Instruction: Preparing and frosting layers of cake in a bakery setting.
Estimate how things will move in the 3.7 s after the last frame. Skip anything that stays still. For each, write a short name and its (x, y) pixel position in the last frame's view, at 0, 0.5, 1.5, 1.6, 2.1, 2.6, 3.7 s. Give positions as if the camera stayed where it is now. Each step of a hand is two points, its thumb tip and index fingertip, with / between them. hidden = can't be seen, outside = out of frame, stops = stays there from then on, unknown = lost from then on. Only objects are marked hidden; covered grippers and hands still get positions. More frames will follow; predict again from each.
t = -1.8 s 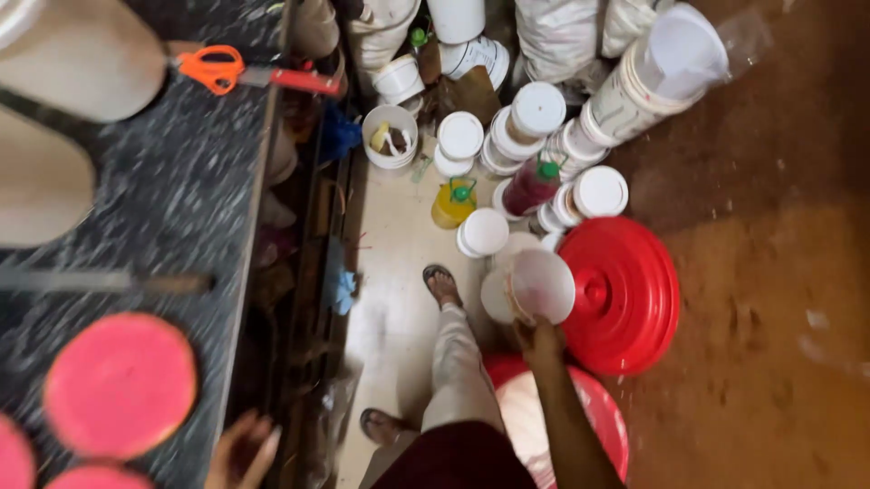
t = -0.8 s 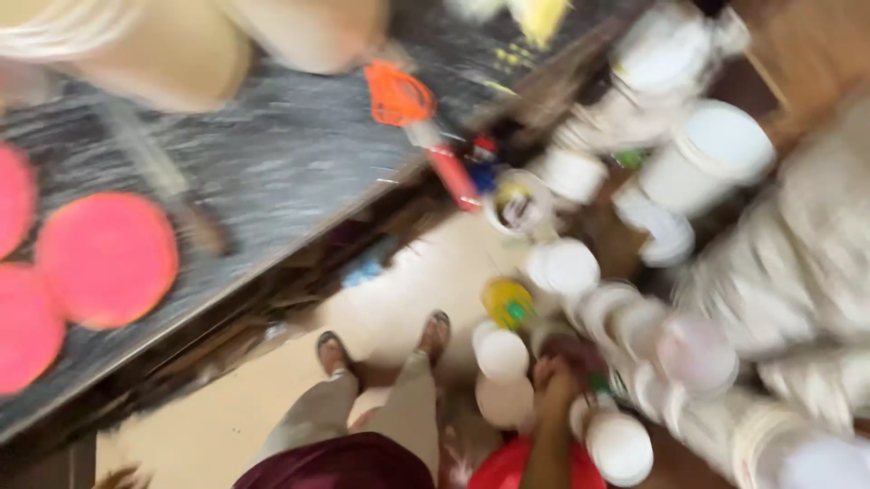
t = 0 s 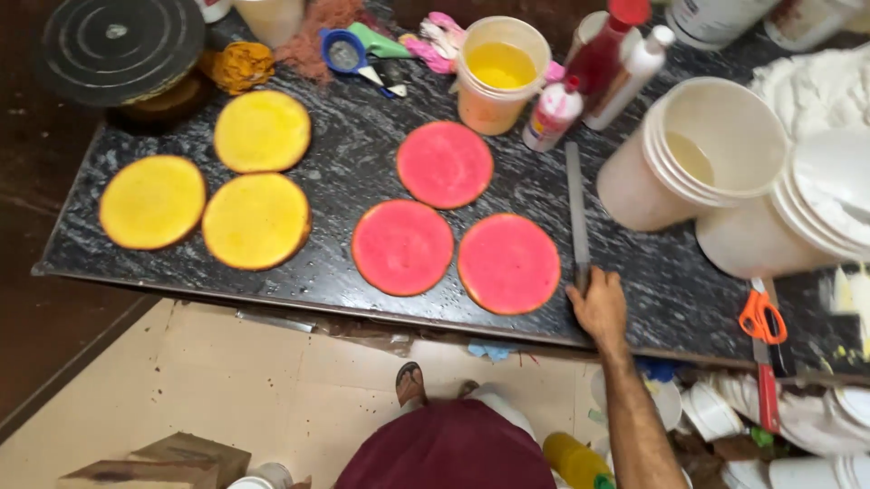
long knife with wooden handle: (578, 220) (605, 251) (383, 247) (349, 218) (292, 116) (282, 269) outside
orange cloth: (241, 65) (241, 65) (223, 29) (220, 37) (11, 212) outside outside
left hand: (309, 442)/(312, 440) (262, 446)/(254, 446) (243, 36)/(252, 37) (235, 50)/(235, 40) (10, 201)/outside outside outside
right hand: (572, 286)/(595, 270) (577, 322)/(589, 306) (370, 350)/(395, 330) (344, 317)/(367, 299) (358, 175)/(369, 196) (320, 339)/(330, 353) (134, 301)/(144, 267)

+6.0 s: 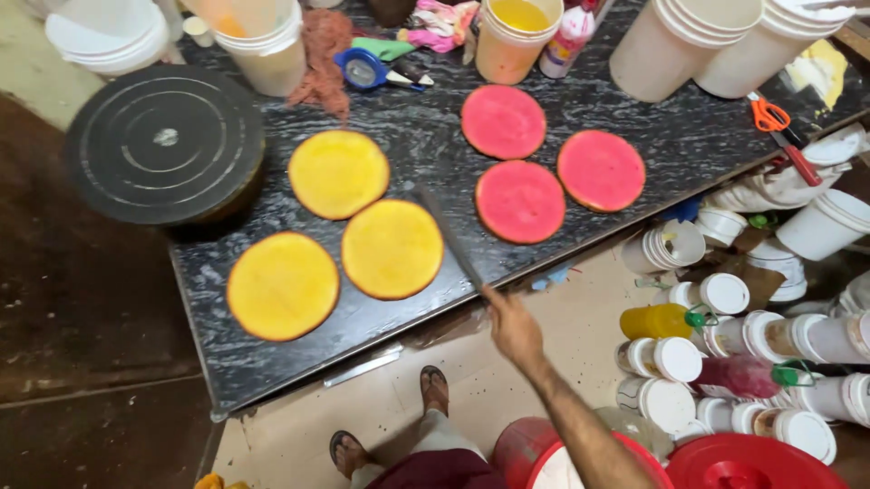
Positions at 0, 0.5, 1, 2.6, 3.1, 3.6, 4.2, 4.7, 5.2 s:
long knife with wooden handle: (459, 253) (489, 213) (456, 261) (408, 216) (381, 103) (371, 90) stops
orange cloth: hidden hidden hidden outside hidden hidden (298, 458) (448, 283) (495, 325)
right hand: (495, 306)/(489, 286) (517, 247)/(514, 278) (473, 289)/(476, 311) (466, 254)/(477, 264) (428, 112)/(429, 102) (392, 90)/(391, 53) (365, 232)/(352, 243) (439, 328)/(432, 331) (514, 330)/(511, 293)

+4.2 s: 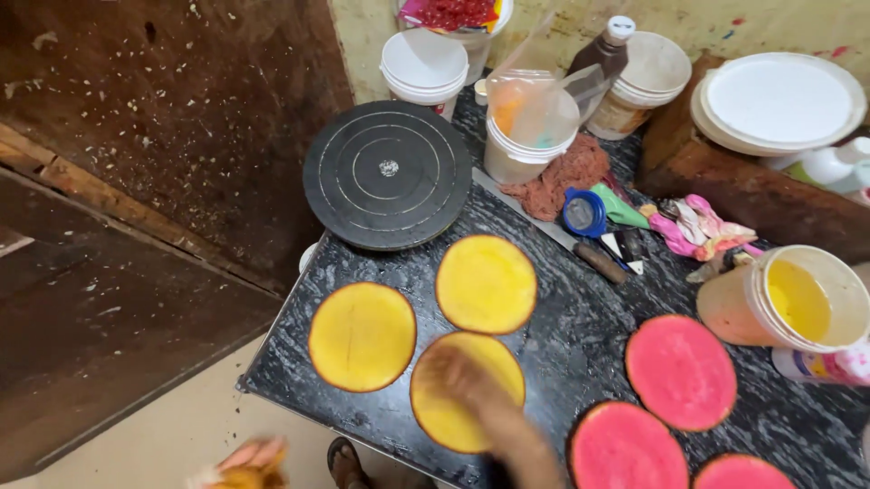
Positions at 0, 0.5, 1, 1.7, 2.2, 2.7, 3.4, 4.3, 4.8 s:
orange cloth: (252, 475) (474, 483) outside outside outside outside outside outside outside
left hand: (423, 448)/(424, 433) outside/(505, 464) outside/(514, 480) outside outside unknown
right hand: (451, 374)/(433, 364) outside outside outside outside outside outside outside outside

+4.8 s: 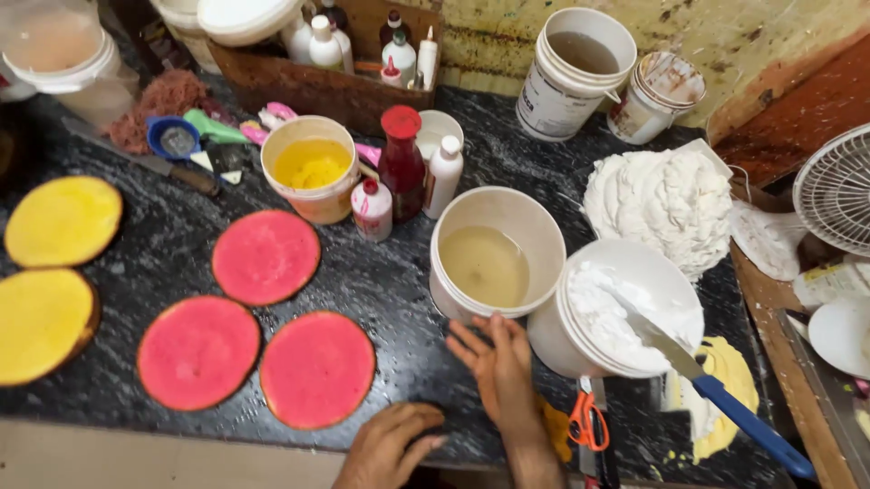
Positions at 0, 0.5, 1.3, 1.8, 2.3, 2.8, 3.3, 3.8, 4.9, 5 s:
stacked white buckets of pale syrup: (495, 258) (509, 174) (512, 202) stops
white bucket of whipped cream: (620, 310) (620, 310) (620, 310) (620, 310) (600, 287) (490, 354) (496, 344) (489, 342) (495, 352) (497, 343)
blue-handled palette knife: (701, 380) (701, 380) (701, 380) (701, 380) (681, 351) (540, 330) (533, 392) outside (484, 397) (549, 353)
left hand: (437, 438)/(435, 417) (372, 397)/(369, 378) (397, 257)/(354, 223) (497, 313)/(490, 298) (577, 254)/(552, 264) (509, 328)/(478, 305) (501, 307)/(468, 292) (502, 305)/(471, 291) (521, 333)/(480, 310) (519, 334)/(478, 313)
right hand: (497, 321)/(489, 312) (518, 206)/(510, 205) (521, 189)/(515, 195) (651, 421)/(668, 407) (742, 420)/(736, 380) (600, 383)/(595, 359) (553, 445)/(553, 434) outside (494, 411)/(494, 376) (519, 394)/(527, 360)

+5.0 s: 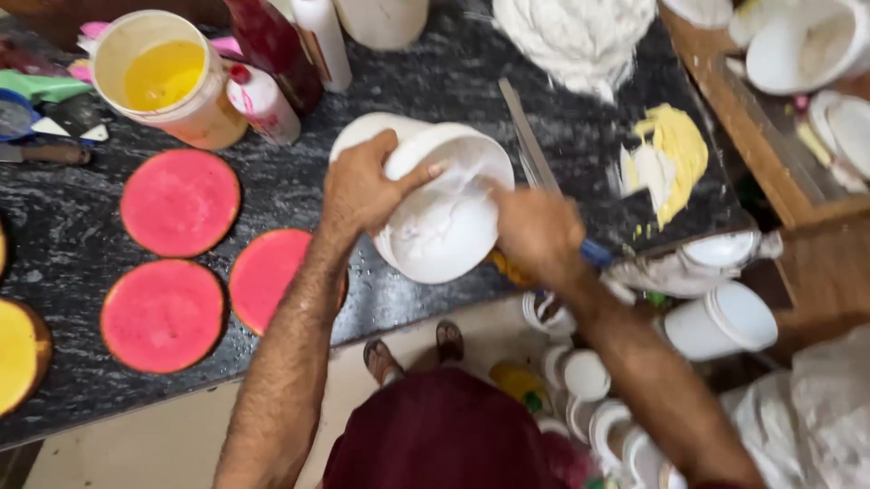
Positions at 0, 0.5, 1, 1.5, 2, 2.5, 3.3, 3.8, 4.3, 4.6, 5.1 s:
white bucket of whipped cream: (432, 198) (430, 209) (432, 202) (439, 173) (439, 181) (437, 185) (433, 163) (405, 163) (396, 166) (407, 186) (399, 164)
blue-handled palette knife: (489, 194) (453, 279) (417, 242) (460, 232) (480, 195) hidden hidden (481, 272) (448, 265) (524, 296) (478, 289)
left hand: (443, 176)/(400, 172) (447, 170)/(400, 165) (445, 156)/(401, 136) (446, 146)/(401, 130) (439, 163)/(399, 147) (435, 172)/(393, 148) (431, 159)/(386, 158) (395, 140)/(362, 165) (399, 146)/(361, 167) (423, 161)/(385, 158) (380, 161)/(355, 178)
right hand: (465, 236)/(466, 205) (453, 265)/(455, 260) (467, 196)/(466, 191) (502, 233)/(499, 226) (515, 236)/(512, 226) (531, 295)/(527, 281) (429, 299)/(424, 279) (509, 324)/(478, 267) (457, 267)/(451, 285) (574, 327)/(552, 303) (489, 303)/(482, 278)

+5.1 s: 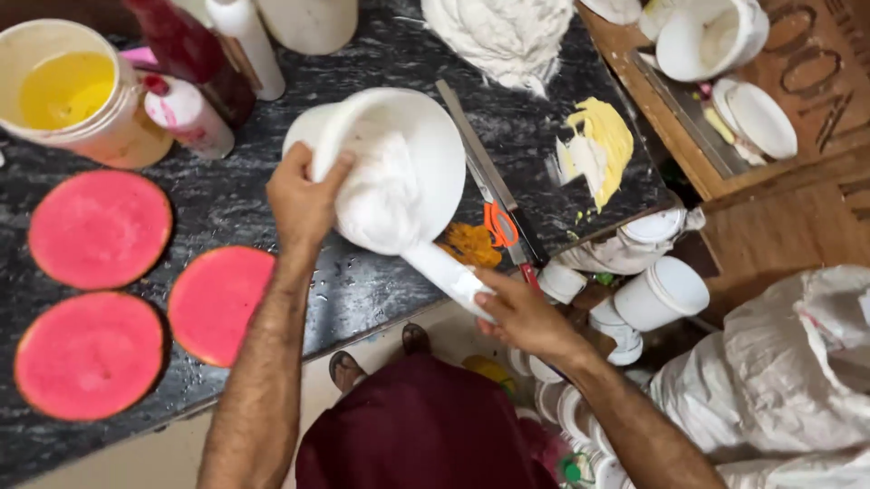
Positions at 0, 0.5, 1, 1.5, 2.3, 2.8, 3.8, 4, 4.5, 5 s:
white bucket of whipped cream: (383, 170) (394, 190) (389, 193) (390, 191) (393, 177) (389, 195) (384, 151) stops
blue-handled palette knife: (465, 288) (462, 239) (429, 298) (456, 247) (448, 270) (480, 241) (474, 268) (389, 328) (350, 374) (313, 304)
pink cake layer: (226, 306) (226, 306) (226, 306) (226, 306) (226, 306) (226, 306) (200, 313) (217, 312) (236, 286) (246, 289)
left hand: (363, 168)/(337, 186) (329, 163)/(326, 198) (392, 177)/(346, 186) (375, 172)/(338, 189) (370, 159)/(337, 182) (412, 217)/(372, 195) (218, 342)/(160, 370) (213, 335)/(187, 352) (240, 296)/(219, 283) (79, 402)/(50, 398)
right hand: (478, 300)/(469, 277) (508, 271)/(479, 226) (455, 291)/(444, 264) (477, 277)/(454, 244) (468, 286)/(462, 287) (509, 268)/(474, 244) (496, 330)/(478, 314) (408, 382)/(398, 359) (354, 430)/(353, 402) (322, 348)/(321, 323)

